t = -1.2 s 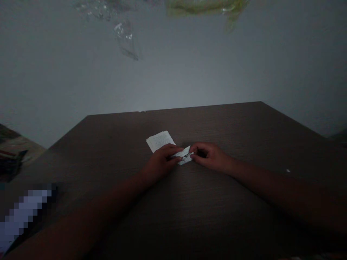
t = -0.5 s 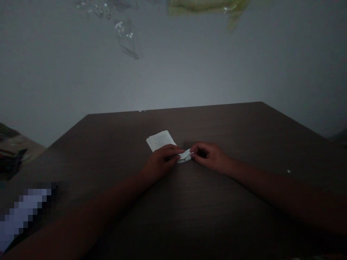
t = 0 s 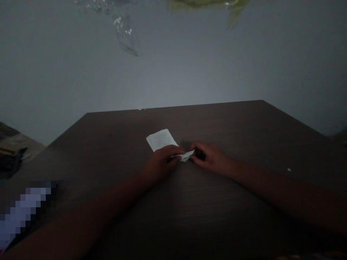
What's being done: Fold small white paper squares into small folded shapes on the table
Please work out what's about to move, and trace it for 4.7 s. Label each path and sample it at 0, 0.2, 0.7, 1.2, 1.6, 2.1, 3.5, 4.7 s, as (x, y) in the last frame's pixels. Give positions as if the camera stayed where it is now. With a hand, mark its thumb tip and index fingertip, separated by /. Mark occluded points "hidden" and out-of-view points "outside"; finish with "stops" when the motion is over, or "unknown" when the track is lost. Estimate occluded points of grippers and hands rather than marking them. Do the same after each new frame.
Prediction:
left hand: (179, 158)/(185, 156) (180, 159)/(186, 157) (180, 160)/(182, 158) (181, 165)/(181, 163) (179, 163)/(180, 162) (179, 163)/(182, 164) (179, 164)/(183, 161) (181, 164)/(182, 157)
right hand: (190, 159)/(190, 156) (190, 159)/(188, 158) (190, 159)/(187, 159) (189, 162)/(189, 163) (188, 162)/(188, 163) (188, 164)/(186, 162) (191, 161)/(188, 163) (191, 155)/(186, 152)

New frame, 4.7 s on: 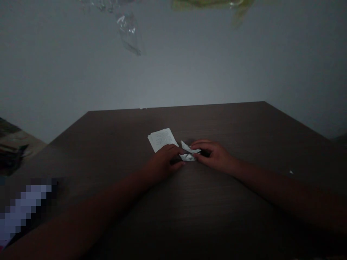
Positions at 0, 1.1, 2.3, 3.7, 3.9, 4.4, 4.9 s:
small folded paper boat: (188, 152) (189, 155) (188, 163) (186, 157) (186, 156) (187, 152) (192, 136)
left hand: (182, 163)/(183, 156) (182, 160)/(183, 159) (180, 166)/(184, 165) (178, 159)/(181, 158) (178, 160)/(183, 160) (174, 154)/(179, 150) (170, 151)/(171, 144)
right hand: (192, 155)/(187, 151) (192, 154)/(190, 156) (190, 169)/(187, 170) (191, 159)/(188, 159) (191, 159)/(187, 159) (191, 157)/(188, 159) (194, 152)/(186, 146)

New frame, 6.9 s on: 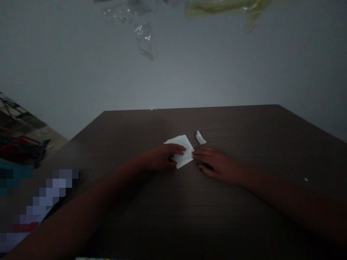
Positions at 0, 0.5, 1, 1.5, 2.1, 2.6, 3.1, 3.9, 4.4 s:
left hand: (174, 163)/(185, 154) (174, 169)/(183, 159) (176, 167)/(181, 163) (176, 168)/(181, 162) (179, 159)/(182, 160) (177, 162)/(181, 157) (175, 159)/(179, 157) (172, 149)/(178, 148) (171, 148)/(175, 148)

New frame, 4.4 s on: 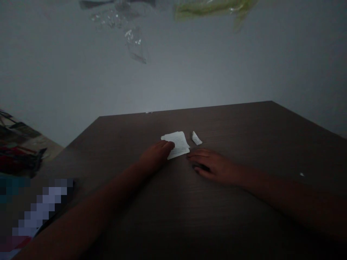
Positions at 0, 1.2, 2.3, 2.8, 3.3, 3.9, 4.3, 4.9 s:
single printed white paper square: hidden hidden (183, 174) (191, 178) (197, 181) (196, 179) (197, 176) (195, 170)
left hand: (168, 150)/(172, 150) (175, 153)/(171, 156) (182, 168)/(182, 170) (181, 164)/(184, 164) (188, 177)/(188, 172) (188, 181)/(186, 175) (186, 178)/(188, 172) (189, 179)/(193, 169)
right hand: (193, 169)/(184, 164) (194, 170)/(184, 160) (197, 179)/(194, 185) (205, 186)/(201, 189) (210, 182)/(206, 187) (210, 182)/(205, 183) (210, 176)/(211, 180) (210, 178)/(209, 181)

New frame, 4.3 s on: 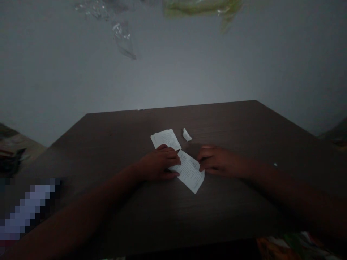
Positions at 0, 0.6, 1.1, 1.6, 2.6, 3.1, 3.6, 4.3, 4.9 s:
left hand: (177, 173)/(179, 168) (180, 174)/(184, 164) (188, 182)/(186, 174) (172, 172)/(179, 172) (176, 175)/(182, 168) (178, 173)/(180, 167) (173, 169)/(181, 169) (169, 169)/(181, 169) (166, 168)/(181, 169)
right hand: (199, 170)/(199, 174) (198, 171)/(197, 175) (196, 174)/(189, 176) (198, 177)/(190, 179) (195, 178)/(188, 174) stops

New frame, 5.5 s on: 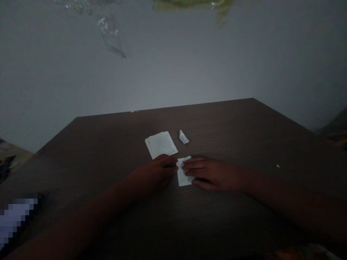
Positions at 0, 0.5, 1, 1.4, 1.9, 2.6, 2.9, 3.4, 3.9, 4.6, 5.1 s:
left hand: (169, 175)/(178, 174) (177, 176)/(176, 176) (180, 175)/(177, 173) (179, 176)/(177, 174) (181, 180)/(178, 174) (182, 182)/(183, 168) (182, 182)/(183, 168) (183, 183)/(184, 169) (182, 182)/(184, 168) (178, 173)/(185, 161) (173, 172)/(186, 168)
right hand: (192, 183)/(183, 180) (190, 172)/(187, 177) (190, 162)/(188, 164) (195, 173)/(187, 163) (191, 161)/(189, 164) (195, 186)/(186, 162) (193, 173)/(188, 162) (191, 155)/(192, 154) (195, 160)/(194, 161) (193, 178)/(194, 179) (196, 181)/(189, 182)

